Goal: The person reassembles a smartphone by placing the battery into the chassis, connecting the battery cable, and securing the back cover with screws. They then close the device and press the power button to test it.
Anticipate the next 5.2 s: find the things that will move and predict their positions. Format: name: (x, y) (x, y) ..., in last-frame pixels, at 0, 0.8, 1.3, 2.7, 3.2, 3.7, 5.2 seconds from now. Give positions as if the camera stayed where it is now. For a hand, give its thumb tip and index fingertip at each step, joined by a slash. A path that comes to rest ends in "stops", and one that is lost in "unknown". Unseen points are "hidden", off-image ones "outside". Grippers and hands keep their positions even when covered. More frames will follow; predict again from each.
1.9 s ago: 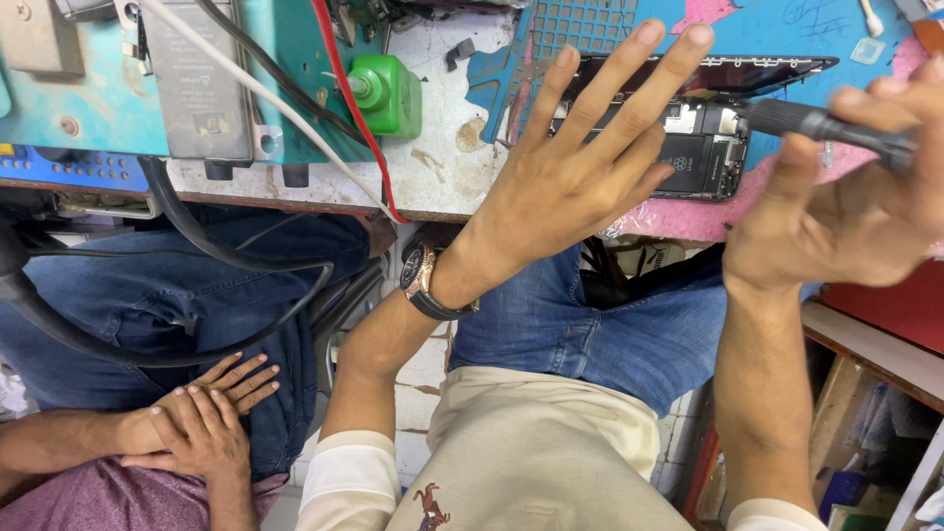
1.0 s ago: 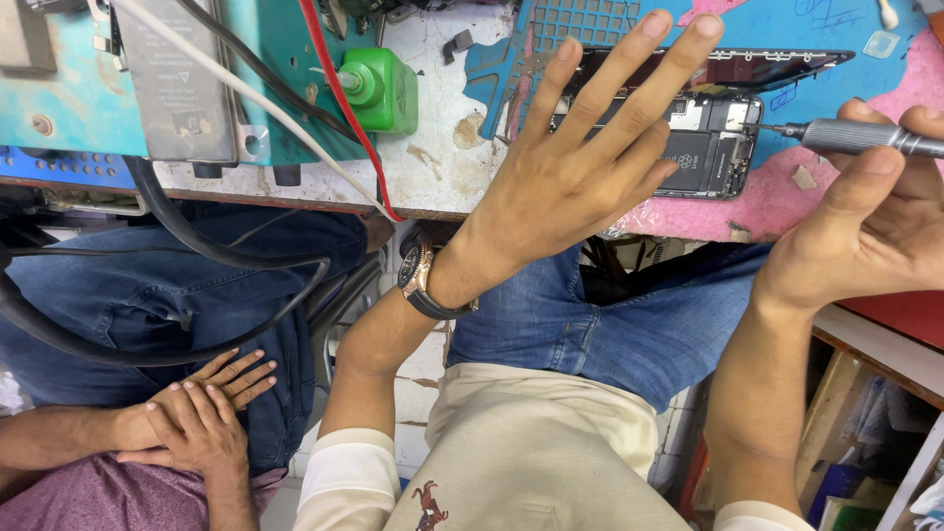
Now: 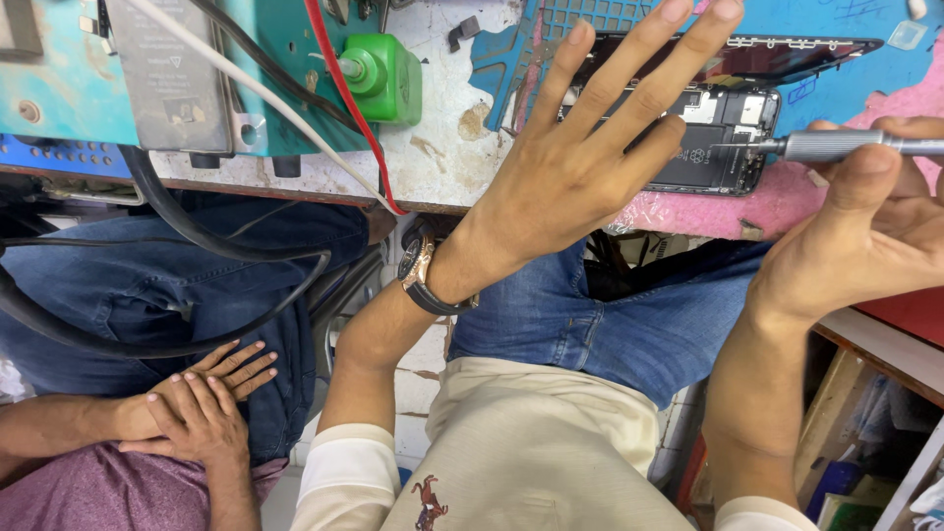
silver precision screwdriver: (879, 146) (836, 151) (836, 149) (841, 149) (837, 168) (835, 162) (811, 106)
left hand: (638, 135)/(633, 146) (639, 137)/(633, 147) (632, 139)/(635, 141) (634, 134)/(638, 136) (626, 132)/(651, 114) (623, 133)/(652, 110) (622, 145)/(650, 121)
right hand: (871, 144)/(889, 127) (818, 159)/(878, 144) (821, 155)/(870, 141) (823, 154)/(855, 136) (822, 167)/(872, 161) (819, 159)/(866, 149) (784, 169)/(876, 95)

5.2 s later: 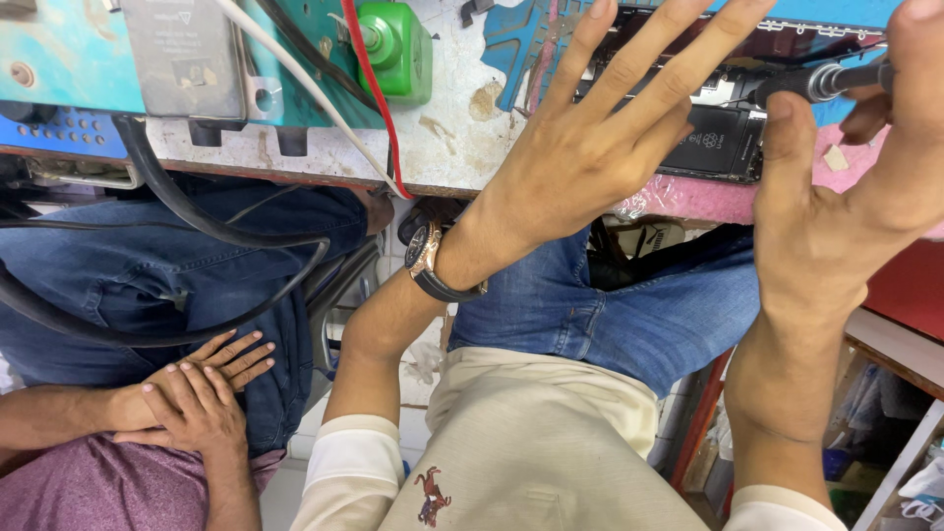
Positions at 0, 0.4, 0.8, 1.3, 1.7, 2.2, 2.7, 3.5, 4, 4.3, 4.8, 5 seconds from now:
silver precision screwdriver: (829, 81) (905, 155) (905, 124) (899, 133) (840, 146) (848, 142) (846, 140) (848, 142) (861, 129) (852, 111) (836, 105) (830, 96)
left hand: (631, 125)/(660, 100) (637, 118)/(655, 105) (631, 124)/(673, 83) (628, 123)/(657, 100) (649, 122)/(652, 117) (647, 121)/(651, 114) (653, 120)/(652, 114) (647, 121)/(652, 109) (636, 131)/(664, 98) stops
right hand: (797, 147)/(899, 67) (843, 119)/(920, 107) (851, 111)/(915, 99) (829, 126)/(892, 105) (768, 146)/(937, 122) (774, 142)/(906, 124) (775, 136)/(894, 120) (777, 140)/(899, 124) (786, 124)/(874, 88) (776, 116)/(868, 76) (770, 114)/(855, 71) (772, 111)/(876, 75)

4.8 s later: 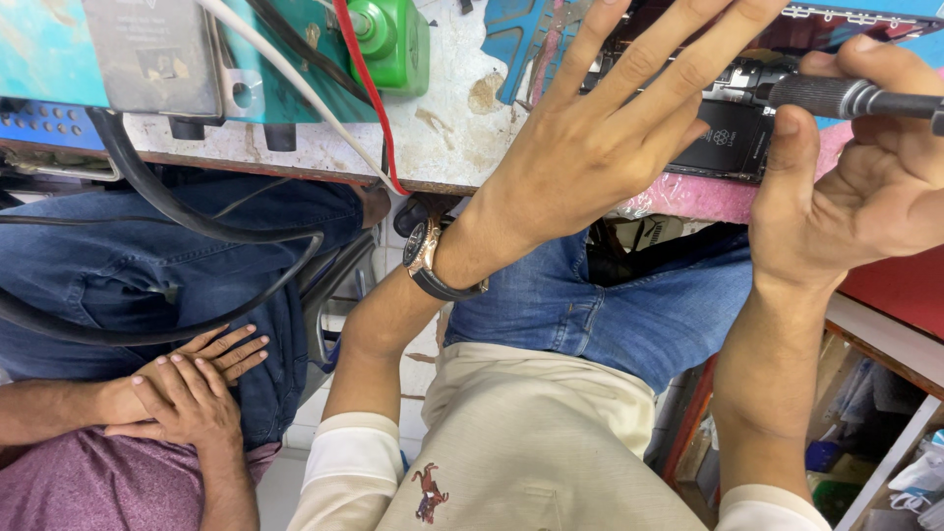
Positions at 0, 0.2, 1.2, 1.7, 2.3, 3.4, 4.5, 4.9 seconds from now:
silver precision screwdriver: (855, 99) (851, 89) (814, 82) (819, 63) (829, 98) (913, 86) (878, 110) (857, 95)
left hand: (642, 127)/(671, 96) (644, 130)/(668, 96) (646, 136)/(671, 89) (648, 130)/(666, 95) (665, 124)/(731, 41) (644, 150)/(679, 97) (650, 146)/(690, 81) (647, 149)/(675, 105)
right hand: (784, 107)/(877, 63) (788, 104)/(902, 67) (783, 118)/(925, 85) (770, 119)/(929, 79) (760, 112)/(829, 76) (908, 109)/(911, 77) (805, 109)/(877, 85) (773, 109)/(902, 91)

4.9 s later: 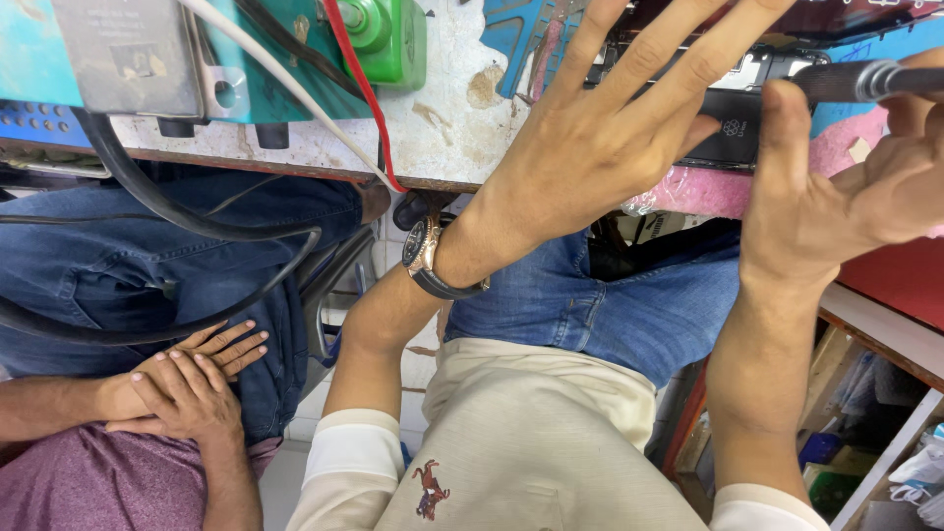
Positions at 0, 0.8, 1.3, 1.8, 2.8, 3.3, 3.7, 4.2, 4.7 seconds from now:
silver precision screwdriver: (873, 81) (888, 71) (875, 75) (856, 61) (854, 66) (925, 90) (920, 55) (921, 66) (898, 86)
left hand: (651, 140)/(681, 93) (655, 138)/(681, 86) (650, 141)/(668, 105) (653, 138)/(673, 90) (657, 137)/(696, 63) (662, 137)/(713, 40) (659, 136)/(710, 36) (659, 135)/(708, 38) (657, 128)/(703, 52)
right hand: (784, 97)/(922, 77) (806, 95)/(890, 58) (789, 98)/(889, 70) (788, 93)/(866, 66) (773, 101)/(825, 60) (839, 87)/(889, 71) (907, 68)/(879, 61) (903, 76)/(879, 70) (826, 104)/(835, 86)

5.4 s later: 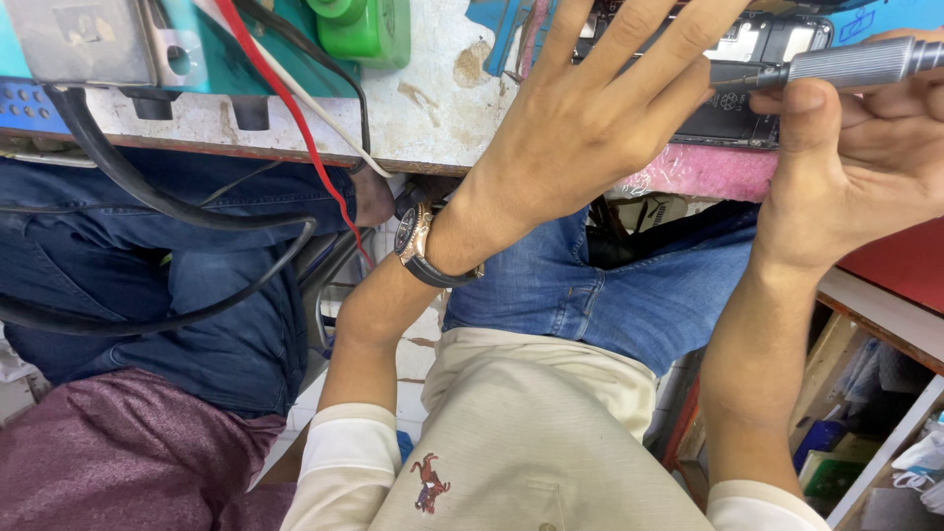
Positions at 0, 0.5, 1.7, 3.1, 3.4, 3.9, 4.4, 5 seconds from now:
silver precision screwdriver: (903, 59) (895, 60) (888, 60) (797, 44) (789, 47) (800, 39) (796, 32) outside
left hand: (653, 98)/(670, 70) (654, 105)/(661, 84) (657, 104)/(661, 90) (653, 122)/(650, 106) (651, 120)/(652, 103) (655, 113)/(652, 103) (647, 118)/(650, 102) (665, 119)/(653, 94)
right hand: (807, 77)/(875, 51) (798, 77)/(863, 41) (814, 64)/(852, 46) (758, 82)/(867, 45) (755, 85)/(879, 43) (756, 89)/(903, 39) (756, 93)/(922, 29) (881, 85)/(923, 69)

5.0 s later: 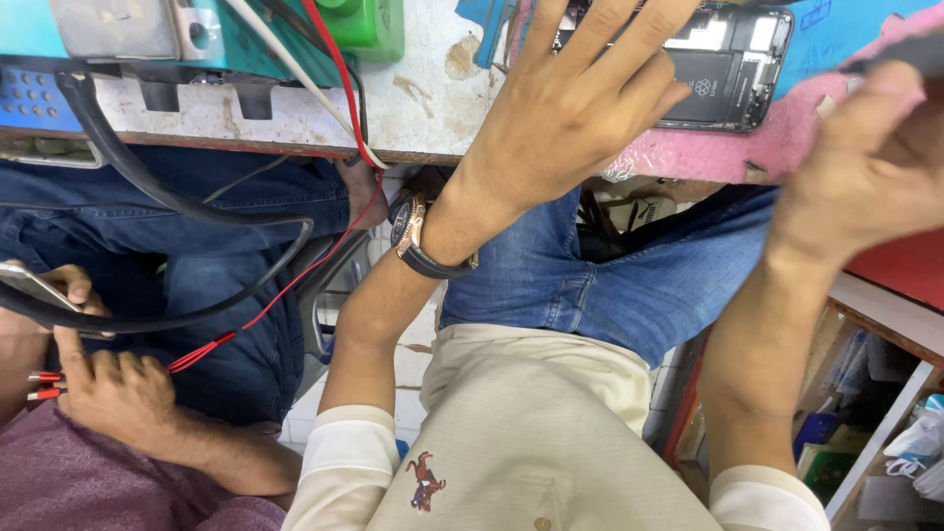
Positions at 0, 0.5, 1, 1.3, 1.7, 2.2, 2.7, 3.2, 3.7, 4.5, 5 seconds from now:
silver precision screwdriver: (922, 56) outside outside stops
black smartphone: (679, 62) (674, 56) (672, 58) (682, 50) (656, 65) (661, 62) (653, 58) (654, 60) (673, 60) (667, 70) (678, 54)
left hand: (645, 103)/(633, 79) (654, 109)/(622, 82) (652, 106)/(647, 34) (650, 106)/(624, 81) (553, 34)/outside (548, 79)/(569, 24) (542, 90)/(562, 17) (537, 87)/(566, 21) (530, 81)/(520, 31) (582, 157)/(627, 18) (593, 144)/outside

